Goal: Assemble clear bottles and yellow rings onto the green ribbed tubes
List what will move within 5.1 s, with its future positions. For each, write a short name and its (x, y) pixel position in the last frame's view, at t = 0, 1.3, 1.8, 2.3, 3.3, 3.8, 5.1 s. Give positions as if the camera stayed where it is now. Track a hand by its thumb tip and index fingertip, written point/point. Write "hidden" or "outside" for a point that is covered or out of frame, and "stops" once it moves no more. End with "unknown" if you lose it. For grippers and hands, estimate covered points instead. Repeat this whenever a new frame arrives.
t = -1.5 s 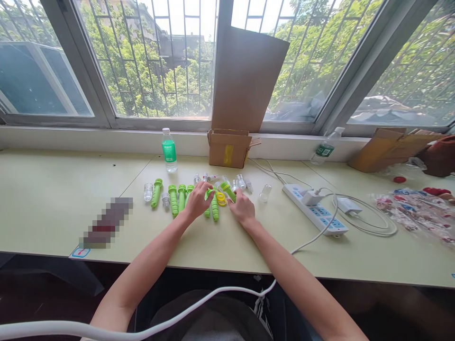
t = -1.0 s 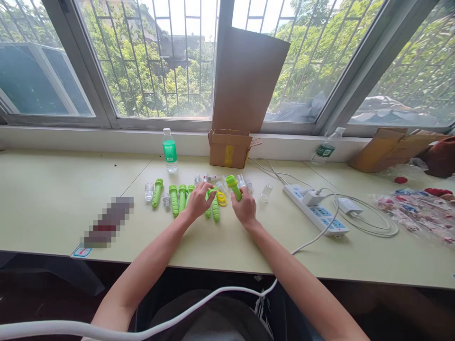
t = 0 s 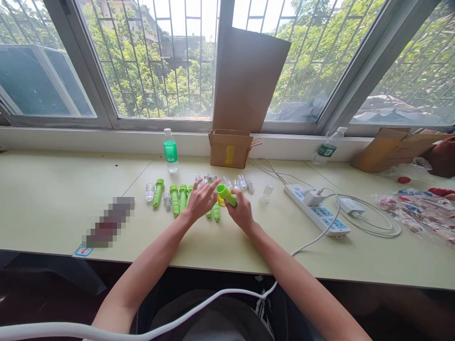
left hand: (215, 194)/(220, 182) (208, 184)/(205, 176) (212, 186)/(208, 179) (212, 186)/(209, 181) (214, 189)/(210, 179) (209, 184)/(209, 178) (197, 178)/(194, 173)
right hand: (226, 200)/(229, 193) (222, 203)/(224, 201) stops

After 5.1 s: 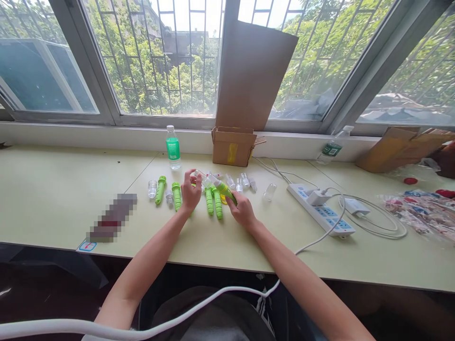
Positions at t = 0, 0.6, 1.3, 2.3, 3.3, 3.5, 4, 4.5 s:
small clear bottle with whitish core: (213, 180) (212, 178) (207, 191) stops
left hand: (200, 176)/(196, 171) (202, 170)/(199, 166) (204, 186)/(199, 187) stops

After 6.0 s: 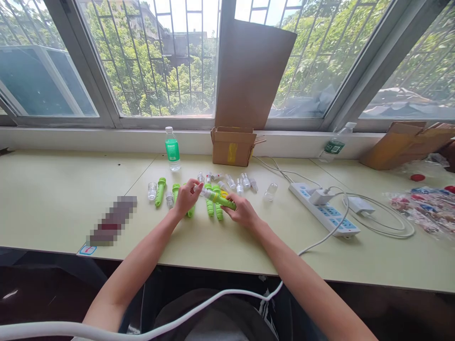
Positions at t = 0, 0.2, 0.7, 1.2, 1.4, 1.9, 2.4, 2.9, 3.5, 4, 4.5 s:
left hand: (202, 186)/(200, 188) (202, 186)/(200, 188) (202, 186)/(200, 188) (201, 185)/(192, 197) (200, 185)/(192, 198) (200, 185)/(191, 199) (201, 187)/(193, 200) (202, 186)/(195, 196) (199, 185)/(191, 200) (198, 189)/(192, 201) (200, 184)/(197, 197)

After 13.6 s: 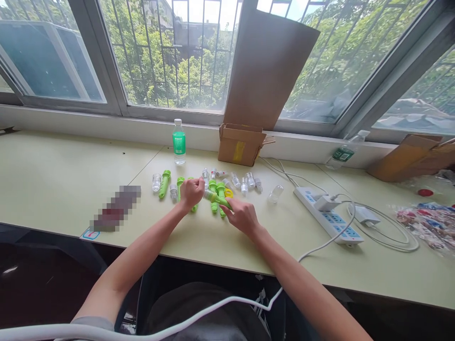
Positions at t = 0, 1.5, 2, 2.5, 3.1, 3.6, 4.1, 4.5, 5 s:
green ribbed tube: (222, 201) (221, 204) (221, 206) (249, 184) (293, 180) (287, 190) (275, 194) (270, 194) (262, 193)
small clear bottle with whitish core: (208, 194) (207, 197) (209, 199) (243, 161) (295, 157) (283, 176) (268, 182) (263, 183) (257, 182)
empty clear plastic bottle: (275, 193) (275, 193) (275, 193) (275, 193) (275, 193) (275, 193) (269, 193) (264, 193) (255, 192)
left hand: (203, 178)/(197, 194) (202, 179)/(197, 195) (205, 186)/(198, 197) (206, 182)/(205, 171) (207, 183)/(205, 171) (207, 183)/(206, 171) (207, 184)/(206, 173) stops
right hand: (222, 207)/(225, 205) (221, 207)/(222, 213) (220, 209)/(221, 212) (248, 191)/(252, 180) (287, 188)/(299, 179) (285, 199)/(289, 192) (276, 200)/(278, 193) (271, 201)/(272, 194) (261, 198)/(264, 194)

